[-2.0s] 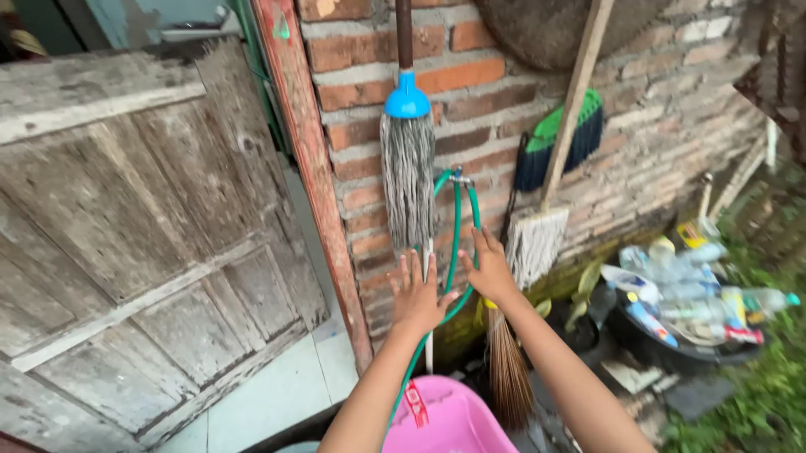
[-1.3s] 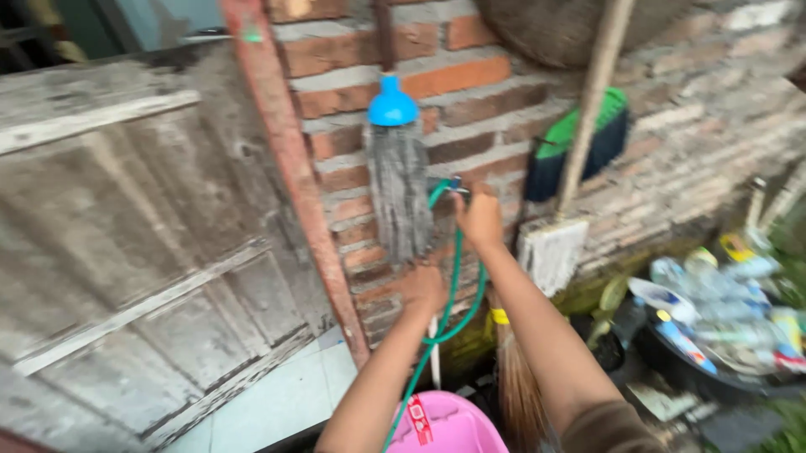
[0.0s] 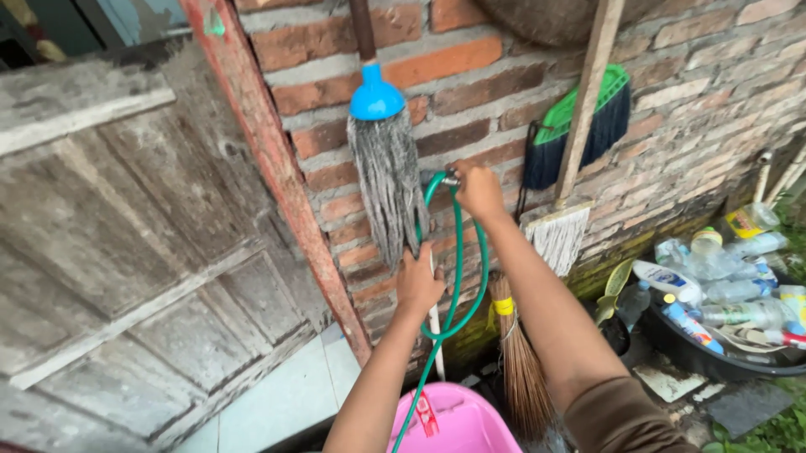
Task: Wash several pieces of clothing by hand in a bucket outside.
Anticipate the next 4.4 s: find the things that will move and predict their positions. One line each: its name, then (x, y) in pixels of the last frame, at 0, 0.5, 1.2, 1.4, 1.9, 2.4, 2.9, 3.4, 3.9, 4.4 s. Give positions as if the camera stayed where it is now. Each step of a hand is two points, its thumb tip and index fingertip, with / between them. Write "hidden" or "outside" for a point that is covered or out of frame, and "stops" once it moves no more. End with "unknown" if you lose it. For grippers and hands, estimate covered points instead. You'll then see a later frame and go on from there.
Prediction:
green garden hose: (447, 321) (431, 336) (429, 258) (449, 252) (472, 266) (446, 355) (399, 391) (354, 380) (316, 388) (306, 428)
left hand: (437, 270)/(427, 240) (423, 304)/(413, 283) (439, 242)/(435, 224) (457, 202)/(453, 188) (462, 307)/(460, 300) (396, 378)/(382, 349) (456, 420)/(462, 434) (314, 375)/(308, 347) outside (292, 413)/(307, 418)
right hand: (463, 179)/(451, 166) (488, 226)/(496, 203) (453, 196)/(464, 163) (457, 159)/(462, 139) (561, 214)/(560, 186) (487, 367)/(490, 364) (441, 378)/(426, 382) (403, 432)/(400, 422) outside outside

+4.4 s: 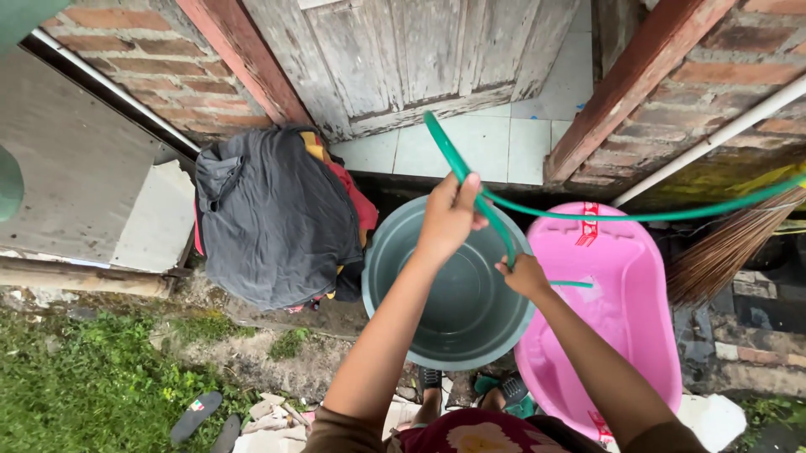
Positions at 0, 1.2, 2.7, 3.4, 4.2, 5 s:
green garden hose: (479, 199) (561, 259) (458, 266) stops
dark gray shirt: (277, 220) (277, 220) (277, 220) (281, 215) (332, 259) (335, 222)
left hand: (476, 178)/(481, 190) (427, 256)/(433, 246) (317, 253)/(313, 256) (328, 236)/(323, 239) (289, 257)/(272, 260) (227, 197)/(244, 187)
right hand: (495, 265)/(501, 265) (656, 269)/(643, 268) (538, 316)/(542, 323) (401, 251)/(400, 257) (370, 229)/(374, 223) (452, 186)/(455, 174)

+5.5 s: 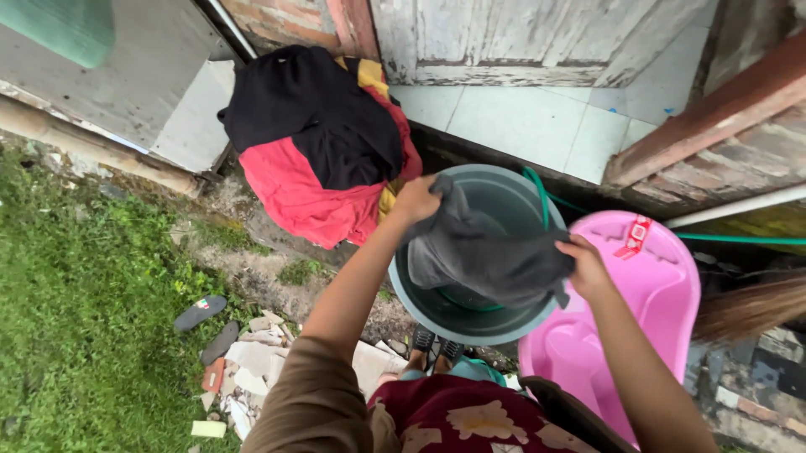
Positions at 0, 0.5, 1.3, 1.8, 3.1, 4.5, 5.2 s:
dark gray shirt: (485, 258) (470, 235) (468, 260) (468, 260) (468, 260) (468, 260) hidden
black pants: (315, 113) (315, 113) (315, 113) (322, 114) (503, 273) (606, 138) (473, 264)
left hand: (441, 191)/(439, 177) (451, 232)/(427, 216) (427, 218)/(412, 185) (376, 159)/(371, 145) (567, 246)/(587, 185) (497, 105)/(495, 61) (446, 231)/(437, 211)
right hand: (558, 241)/(557, 232) (502, 262)/(513, 253) (458, 243)/(462, 238) (419, 194)/(418, 192) (561, 271)/(554, 237) (692, 118)/(725, 99) (503, 242)/(505, 233)

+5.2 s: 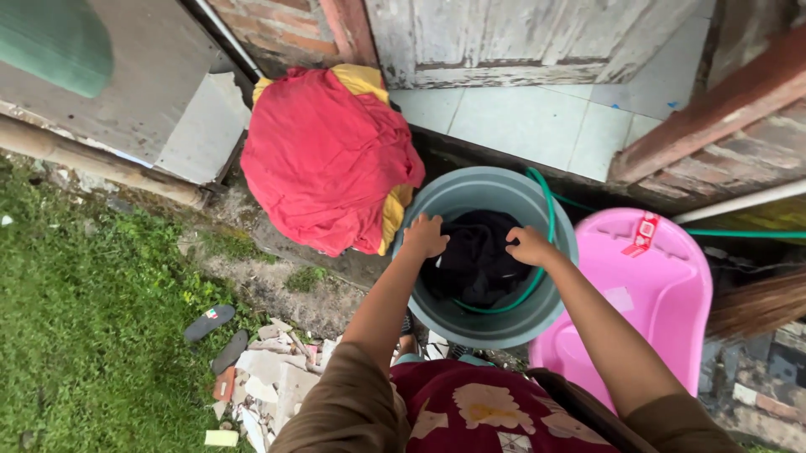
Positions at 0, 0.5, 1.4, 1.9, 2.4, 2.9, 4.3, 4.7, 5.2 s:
red shirt: (327, 157) (327, 157) (361, 168) (516, 241) (505, 235) (493, 217) (474, 266) (476, 262) (476, 253)
left hand: (448, 239)/(439, 218) (369, 198)/(348, 163) (446, 194)/(437, 194) (497, 217)/(489, 168) (462, 197)/(466, 183) (435, 177)/(434, 171) (442, 311)/(440, 288) (445, 312)/(442, 294) (450, 311)/(443, 300)
right hand: (506, 248)/(507, 239) (441, 222)/(442, 215) (462, 180)/(450, 179) (519, 233)/(510, 204) (600, 222)/(590, 203) (585, 242)/(589, 228) (495, 350)/(502, 339) (493, 346)/(493, 332) (485, 345)/(492, 342)

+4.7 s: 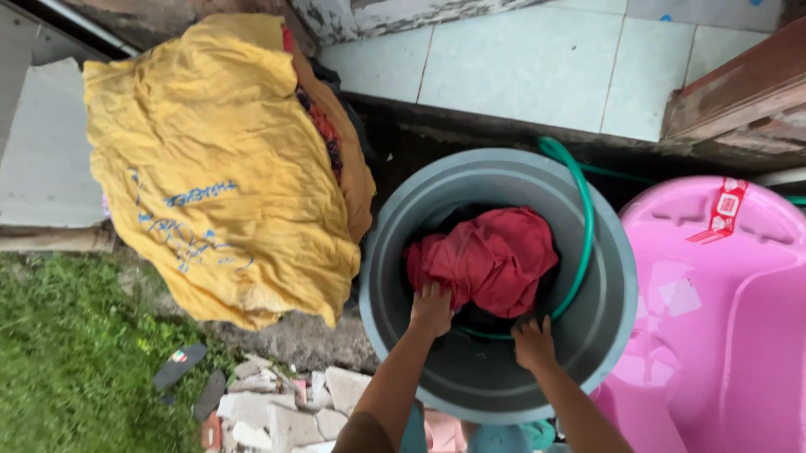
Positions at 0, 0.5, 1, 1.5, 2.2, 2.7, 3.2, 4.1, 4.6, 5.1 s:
green garden hose: (586, 258) (595, 269) (612, 316) (608, 345) (598, 320) (626, 329) (601, 299) outside stops
yellow printed T-shirt: (227, 176) (227, 176) (227, 176) (227, 176) (227, 176) (227, 176) (227, 176) (338, 189) (702, 317) (507, 225)
left hand: (453, 316)/(448, 292) (459, 313)/(449, 299) (447, 287)/(455, 290) (475, 278)/(460, 259) (462, 312)/(457, 283) (445, 320)/(443, 311) (383, 260)/(377, 240) (448, 327)/(417, 281) (572, 361)/(603, 281) (338, 151)/(352, 107)
right hand: (518, 347)/(517, 329) (508, 355)/(517, 348) (536, 363)/(550, 356) (527, 379)/(542, 377) (541, 359)/(546, 355) (589, 371)/(593, 350) (536, 344)/(541, 329) (478, 250)/(475, 228) unknown

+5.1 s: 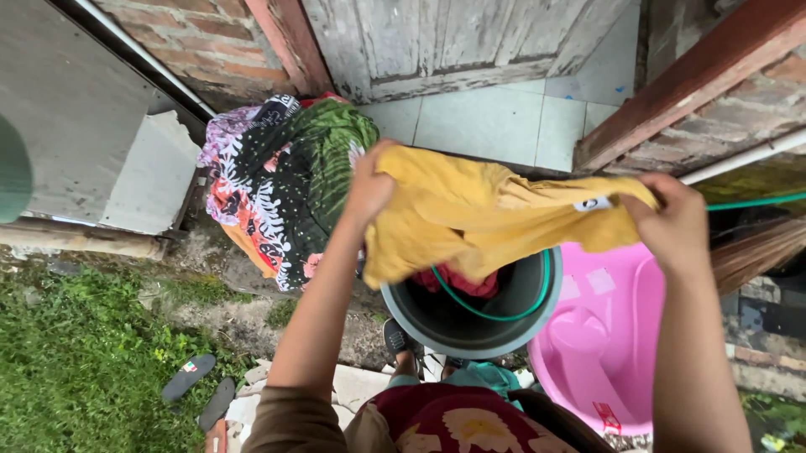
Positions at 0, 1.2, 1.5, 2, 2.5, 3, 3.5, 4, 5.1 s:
yellow printed T-shirt: (491, 214) (481, 247) (481, 247) (481, 247) (481, 247) (481, 247) (481, 247) hidden hidden
green, black and orange floral garment: (296, 182) (296, 182) (296, 182) (420, 231) (476, 240) (525, 237) (526, 216) (593, 188) (465, 260)
left hand: (395, 173)/(404, 150) (398, 246)/(395, 237) (348, 236)/(326, 214) (480, 276)/(483, 247) (467, 226)/(466, 221) (481, 196)/(477, 174) (439, 165)/(456, 128) (416, 149)/(414, 105) (417, 264)/(409, 253)
right hand: (623, 199)/(629, 189) (468, 265)/(473, 263) (412, 247)/(415, 245) (481, 216)/(462, 195) (509, 214)/(515, 202) (570, 207)/(565, 168) (595, 194)/(588, 173) outside/(786, 83) (497, 280)/(497, 268)

